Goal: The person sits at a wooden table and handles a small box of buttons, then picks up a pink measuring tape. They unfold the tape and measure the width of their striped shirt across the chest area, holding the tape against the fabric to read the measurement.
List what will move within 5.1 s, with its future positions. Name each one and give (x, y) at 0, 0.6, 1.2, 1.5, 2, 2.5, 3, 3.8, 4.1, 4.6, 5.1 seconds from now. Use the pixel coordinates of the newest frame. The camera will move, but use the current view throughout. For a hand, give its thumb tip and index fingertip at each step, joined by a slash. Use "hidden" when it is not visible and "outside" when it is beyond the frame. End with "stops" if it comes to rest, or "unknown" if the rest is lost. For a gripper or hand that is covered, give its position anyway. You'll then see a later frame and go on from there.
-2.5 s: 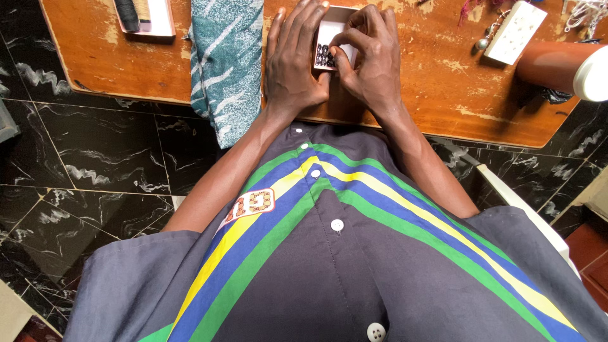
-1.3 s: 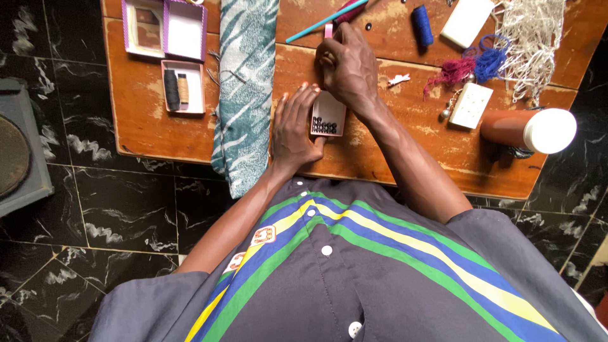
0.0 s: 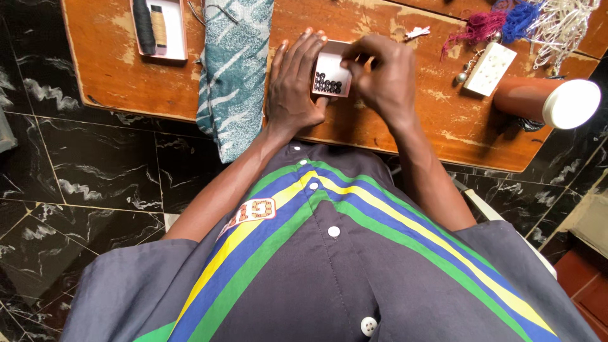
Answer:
small black button: (344, 63) (331, 81) (330, 83) (331, 76) (331, 76) (331, 76) hidden hidden hidden hidden hidden
small black button: hidden hidden hidden hidden outside (358, 42) (336, 78) (336, 80) hidden hidden hidden
right hand: (348, 59)/(345, 55) (337, 78)/(336, 72) (336, 82)/(338, 76) (337, 77)/(338, 72) outside (360, 42)/(360, 35) (339, 69)/(348, 67) (345, 81)/(344, 76) (345, 80)/(345, 74) (337, 74)/(336, 65) (334, 79)/(332, 69)

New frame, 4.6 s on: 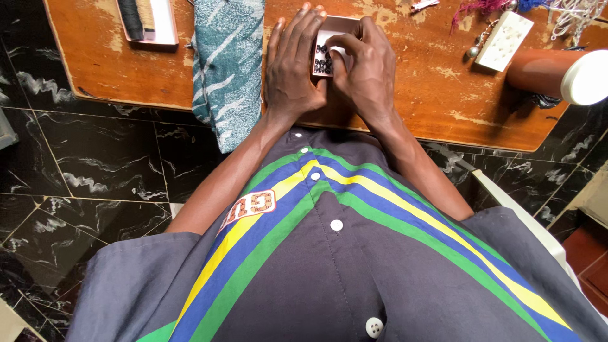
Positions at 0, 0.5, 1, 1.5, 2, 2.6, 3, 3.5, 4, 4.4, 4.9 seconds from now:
small black button: hidden hidden hidden hidden hidden hidden hidden outside (353, 31) (337, 55) (338, 56)
left hand: (320, 70)/(321, 16) (319, 72)/(321, 17) (318, 73)/(322, 17) (321, 74)/(321, 19) (320, 73)/(321, 20) (323, 78)/(319, 23) (320, 72)/(318, 10) (321, 66)/outside (315, 69)/(313, 7) (314, 71)/(315, 14) (316, 70)/(318, 14)
right hand: (335, 53)/(335, 42) (332, 58)/(330, 47) (333, 60)/(329, 51) (333, 64)/(326, 46) (332, 65)/(325, 50) (358, 60)/(353, 55) outside outside (356, 35)/(359, 31) (340, 51)/(342, 43) (347, 55)/(343, 49)

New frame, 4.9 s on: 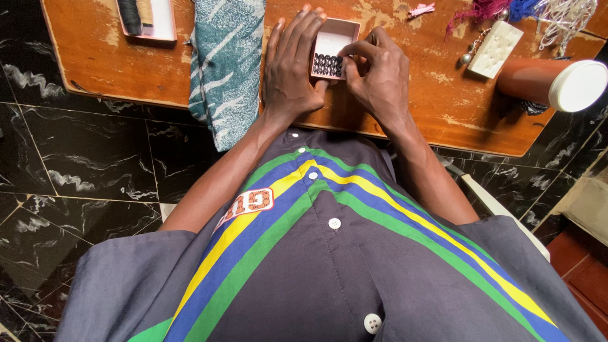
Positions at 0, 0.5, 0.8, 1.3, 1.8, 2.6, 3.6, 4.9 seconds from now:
left hand: (318, 72)/(321, 18) (318, 72)/(320, 17) (316, 72)/(319, 14) (318, 70)/(320, 14) (317, 74)/(319, 17) (324, 79)/(316, 22) (324, 77)/(321, 2) (313, 104)/(289, 16)
right hand: (348, 58)/(344, 52) (364, 53)/(365, 32) (352, 74)/(360, 42) (354, 78)/(359, 66) (326, 113)/(323, 73) (326, 128)/(320, 85) (350, 79)/(365, 35) (331, 87)/(348, 5)

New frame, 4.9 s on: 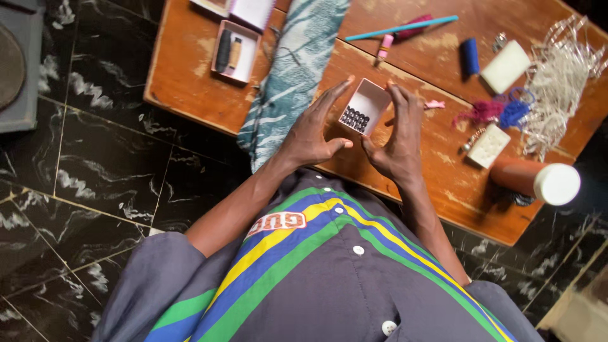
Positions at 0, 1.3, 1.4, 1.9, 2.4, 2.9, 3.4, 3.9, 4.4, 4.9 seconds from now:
small pink box of black buttons: (365, 106) (169, 24) (171, 23) (188, 35) stops
left hand: (349, 146)/(348, 80) (165, 57)/(131, 36) (165, 56)/(132, 37) (184, 71)/(175, 57) (364, 119)/(373, 97) (323, 128)/(326, 110) (310, 31)/(313, 7) (360, 115)/(371, 101) (346, 106)/(353, 92) outside
right hand: (363, 137)/(390, 82) (193, 61)/outside (195, 66)/outside (293, 58)/(303, 14) outside (380, 3)/(382, 1) (409, 106)/(410, 94) (391, 114)/(396, 106) (387, 113)/(390, 109) (386, 107)/(391, 107)

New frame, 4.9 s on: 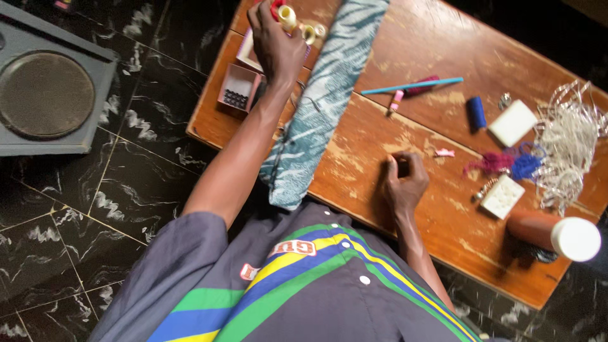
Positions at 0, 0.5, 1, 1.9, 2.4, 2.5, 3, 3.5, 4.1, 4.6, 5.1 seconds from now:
yellow thread spool: (288, 18) (309, 29) (369, 184) (360, 156) (273, 16) (276, 13) (263, 18) stops
folded pink measuring tape: (395, 102) (395, 102) (395, 102) (395, 102) (395, 102) (395, 102) (395, 102) (395, 102) (380, 100) (374, 140) (377, 150)
left hand: (298, 26)/(275, 2) (315, 45)/(300, 29) (365, 192)/(370, 173) (364, 168)/(366, 140) (275, 20)/outside (273, 22)/outside (297, 49)/(282, 24) (389, 99)/(381, 80) (379, 113)/(379, 94) (371, 139)/(372, 133) (372, 158)/(375, 145)
right hand: (391, 156)/(395, 157) (399, 157)/(403, 158) (408, 181)/(412, 179) (387, 164)/(389, 165) (367, 151)/(369, 151) (367, 151)/(370, 151) (366, 149)/(369, 151) (368, 153)/(372, 154) (377, 153)/(380, 152) (396, 177)/(397, 175) (386, 177)/(406, 162)

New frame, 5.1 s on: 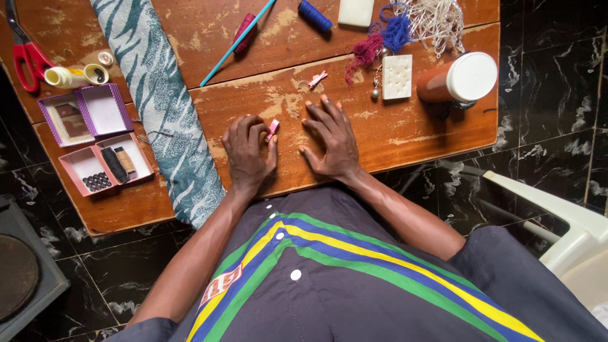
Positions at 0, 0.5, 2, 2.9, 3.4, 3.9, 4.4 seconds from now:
folded pink measuring tape: (272, 130) (277, 128) (354, 224) hidden hidden hidden hidden
left hand: (274, 139)/(265, 128) (284, 131)/(270, 120) (360, 226)/(355, 209) unknown
right hand: (301, 144)/(306, 119) (298, 145)/(312, 107) (386, 219)/(363, 189) unknown

